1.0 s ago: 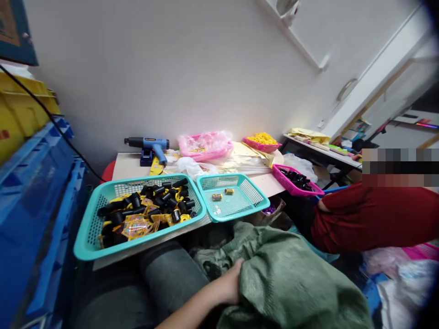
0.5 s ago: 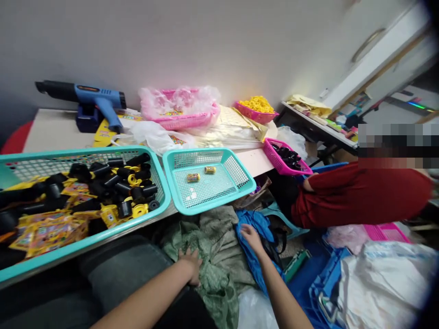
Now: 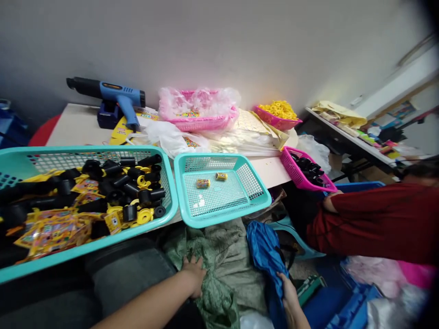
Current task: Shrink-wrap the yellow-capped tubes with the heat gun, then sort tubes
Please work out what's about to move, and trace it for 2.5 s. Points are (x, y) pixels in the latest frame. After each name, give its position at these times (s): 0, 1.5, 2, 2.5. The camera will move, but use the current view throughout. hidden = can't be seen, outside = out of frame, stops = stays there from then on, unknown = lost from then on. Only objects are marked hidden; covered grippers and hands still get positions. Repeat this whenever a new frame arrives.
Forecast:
green woven sack: (216, 270) (182, 307) hidden hidden
blue woven sack: (269, 260) outside (187, 301) (196, 314)

